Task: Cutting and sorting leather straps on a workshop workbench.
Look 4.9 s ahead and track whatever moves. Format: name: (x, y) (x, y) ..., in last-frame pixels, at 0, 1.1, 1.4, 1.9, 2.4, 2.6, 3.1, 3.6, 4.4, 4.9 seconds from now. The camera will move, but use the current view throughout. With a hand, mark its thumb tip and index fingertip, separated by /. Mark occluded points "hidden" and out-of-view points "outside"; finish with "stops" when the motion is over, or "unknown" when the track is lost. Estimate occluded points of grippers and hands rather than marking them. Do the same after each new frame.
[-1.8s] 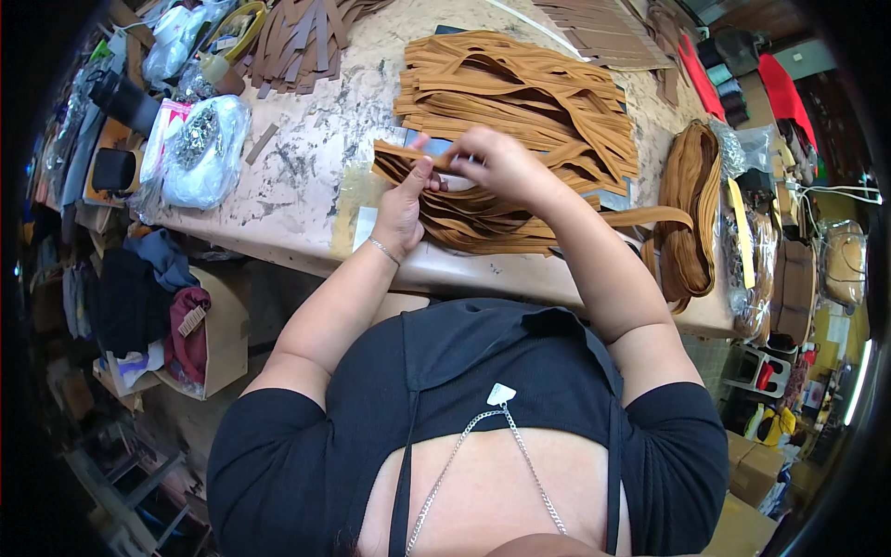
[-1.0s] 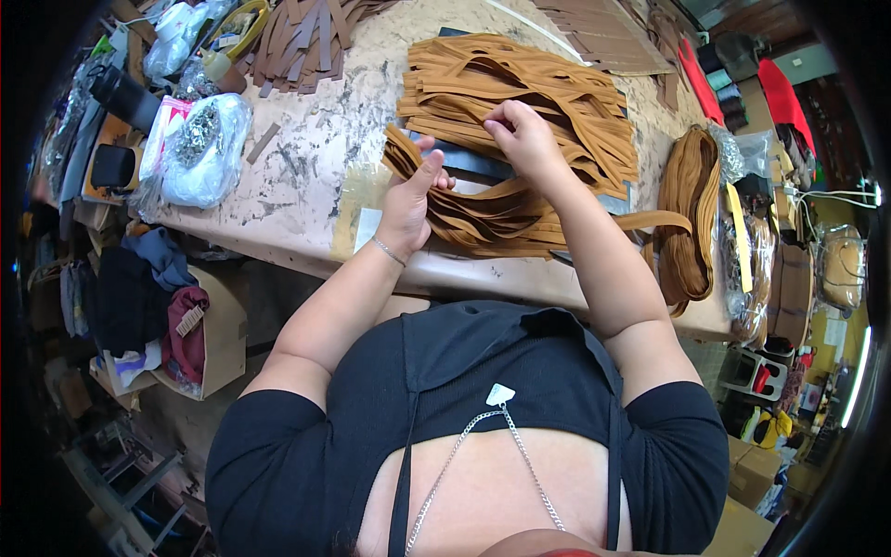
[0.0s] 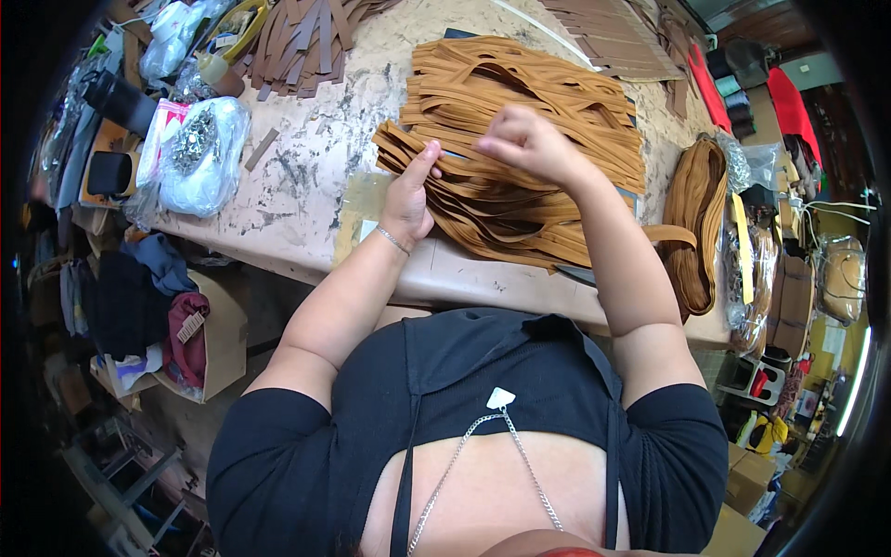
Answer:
bundle of tan strips: (484, 216) (482, 218) (482, 215) (480, 219) (483, 219) (479, 218) (476, 217) (471, 222) (160, 199) (264, 167)
left hand: (429, 147)/(435, 150) (437, 154)/(442, 155) (433, 153)/(441, 152) (437, 155)/(438, 151) (442, 157)/(439, 170) (437, 157)/(434, 168) (432, 153)/(444, 156) (429, 149)/(440, 148) (146, 130)/(146, 107) (368, 62)/(338, 45)
right hand: (485, 145)/(484, 138) (506, 106)/(507, 99) (480, 129)/(481, 118) (482, 126)/(481, 114) (486, 127)/(487, 117) (485, 128)/(489, 122) (462, 146)/(464, 136) (453, 174)/(455, 164) (436, 270)/(432, 261) (443, 250)/(436, 242)

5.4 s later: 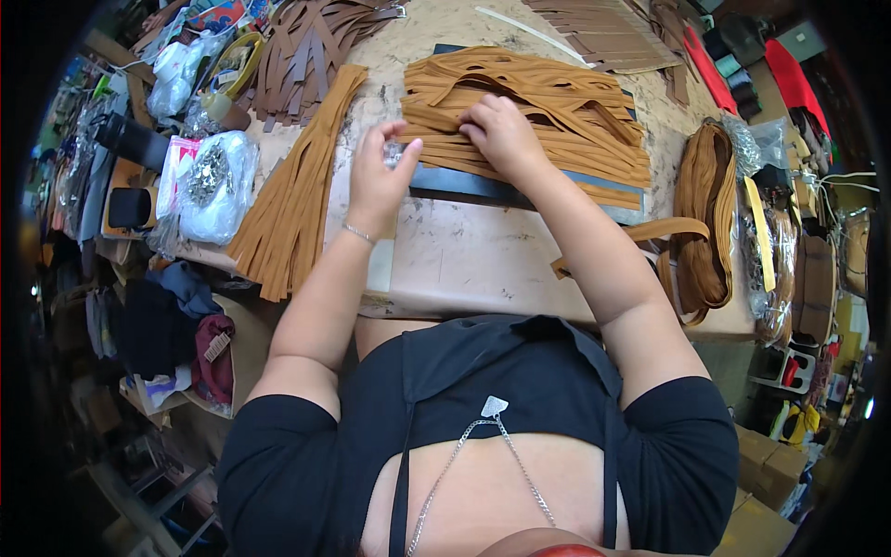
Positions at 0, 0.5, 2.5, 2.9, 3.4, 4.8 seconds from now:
bundle of tan strips: hidden (454, 230) (469, 242) (471, 236) (477, 249) (479, 235)
left hand: (420, 145)/(397, 115) (389, 171)/(410, 168) (411, 186)/(424, 185) (405, 178)/(422, 204) (420, 185)/(436, 202) (412, 181)/(432, 183)
right hand: (463, 130)/(466, 122) (462, 145)/(464, 135) (463, 180)/(468, 175) (481, 171)/(488, 165) (465, 204)/(471, 196) (483, 158)/(491, 156)

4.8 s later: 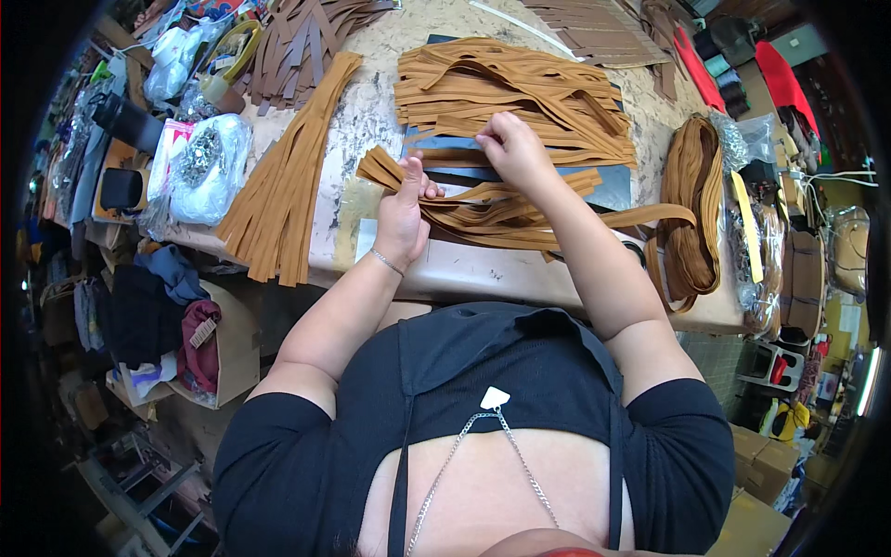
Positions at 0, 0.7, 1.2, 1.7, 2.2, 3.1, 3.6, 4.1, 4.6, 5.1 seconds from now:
bundle of tan strips: (471, 216) (471, 216) (470, 204) (477, 192) (471, 193) stops
left hand: (406, 160)/(425, 164) (414, 149)/(430, 157) (411, 140)/(427, 137) (408, 122)/(432, 131) (399, 129)/(425, 144) (404, 137)/(419, 163) (401, 132)/(419, 143) (407, 128)/(420, 127) (397, 135)/(421, 137) (400, 133)/(423, 138)
right hand: (476, 142)/(484, 141) (448, 169)/(454, 166) (470, 133)/(476, 128) (470, 76)/(472, 68) (458, 104)/(460, 96) (483, 112)/(483, 103) (461, 107)/(461, 98) (454, 119)/(452, 113) (464, 89)/(468, 84) (466, 100)/(468, 93)

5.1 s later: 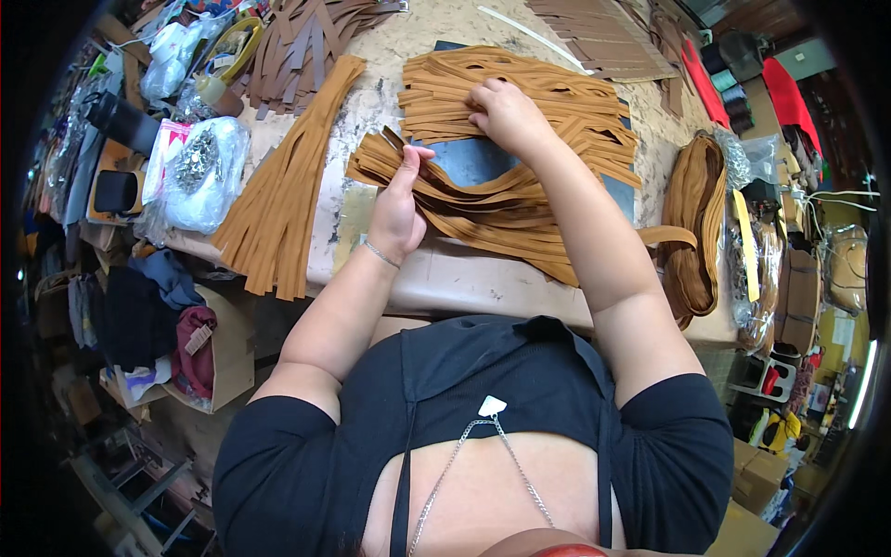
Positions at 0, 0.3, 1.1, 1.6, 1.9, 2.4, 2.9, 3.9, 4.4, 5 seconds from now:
left hand: (402, 148)/(426, 153) (403, 149)/(420, 147) (414, 148)/(426, 144) (412, 138)/(426, 152) (423, 127)/(428, 118) (420, 134)/(427, 131) (418, 132)/(438, 151) (417, 131)/(428, 138) (406, 130)/(428, 138) (417, 141)/(441, 132)
right hand: (470, 113)/(472, 104) (473, 104)/(480, 100) (460, 160)/(457, 154) (487, 98)/(488, 94) (476, 117)/(483, 116) (471, 117)/(477, 116) (489, 114)/(491, 106) (481, 88)/(487, 79) (482, 129)/(478, 125) (448, 150)/(456, 147)

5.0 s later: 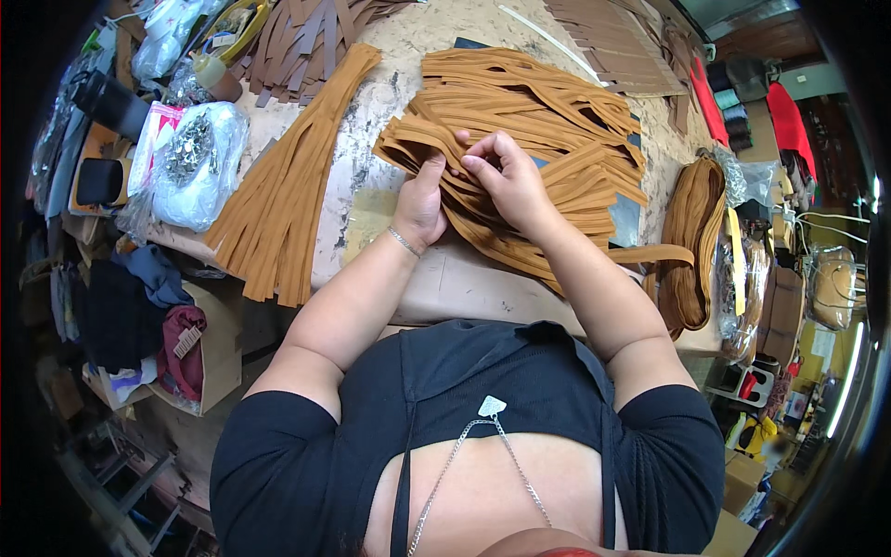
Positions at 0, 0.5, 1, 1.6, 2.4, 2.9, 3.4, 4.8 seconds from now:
bundle of tan strips: (482, 217) (488, 211) (489, 213) (481, 220) (479, 274) (488, 272) (496, 271) (500, 273)
left hand: (437, 144)/(460, 136) (436, 144)/(450, 159) (446, 141)/(453, 141) (429, 162)/(445, 162) (473, 205)/(478, 187) (480, 207)/(481, 187) (498, 223)/(495, 190) (492, 213)/(491, 183)
right hand: (467, 156)/(475, 154) (488, 128)/(490, 119) (473, 153)/(469, 147) (502, 133)/(506, 126) (491, 245)/(498, 216) (484, 223)/(495, 197) (519, 197)/(522, 187) (523, 211)/(526, 183)

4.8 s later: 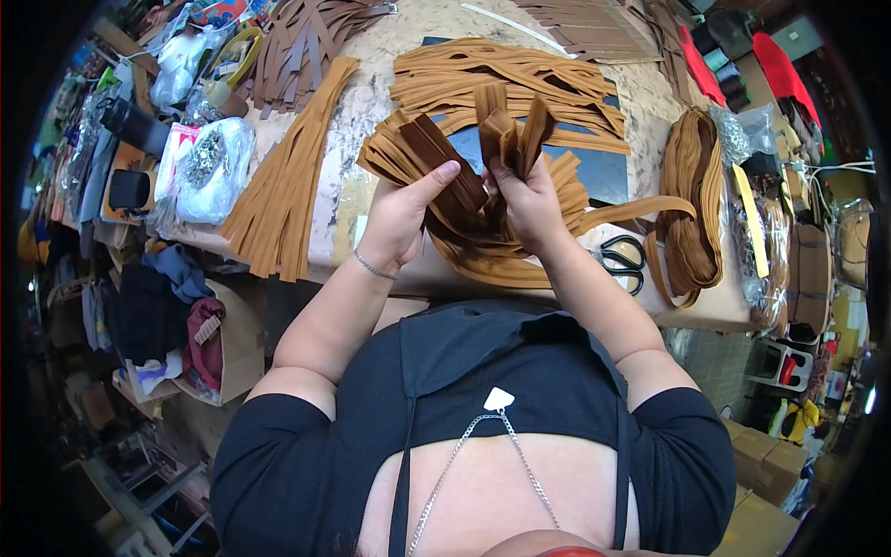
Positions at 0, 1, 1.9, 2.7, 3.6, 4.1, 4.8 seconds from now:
bundle of tan strips: (471, 227) (477, 232) (479, 233) (478, 236) (480, 225) (483, 234) (497, 243)
left hand: (451, 169)/(451, 146) (464, 168)/(463, 143) (471, 170)/(472, 144) (468, 172)/(469, 148) (452, 168)/(461, 156) (461, 174)/(459, 154) (470, 179)/(472, 161)
right hand: (483, 165)/(486, 142) (474, 184)/(478, 157) (491, 175)/(496, 148) (481, 193)/(490, 158) (475, 177)/(482, 145) (475, 189)/(484, 157) (511, 175)/(515, 162)

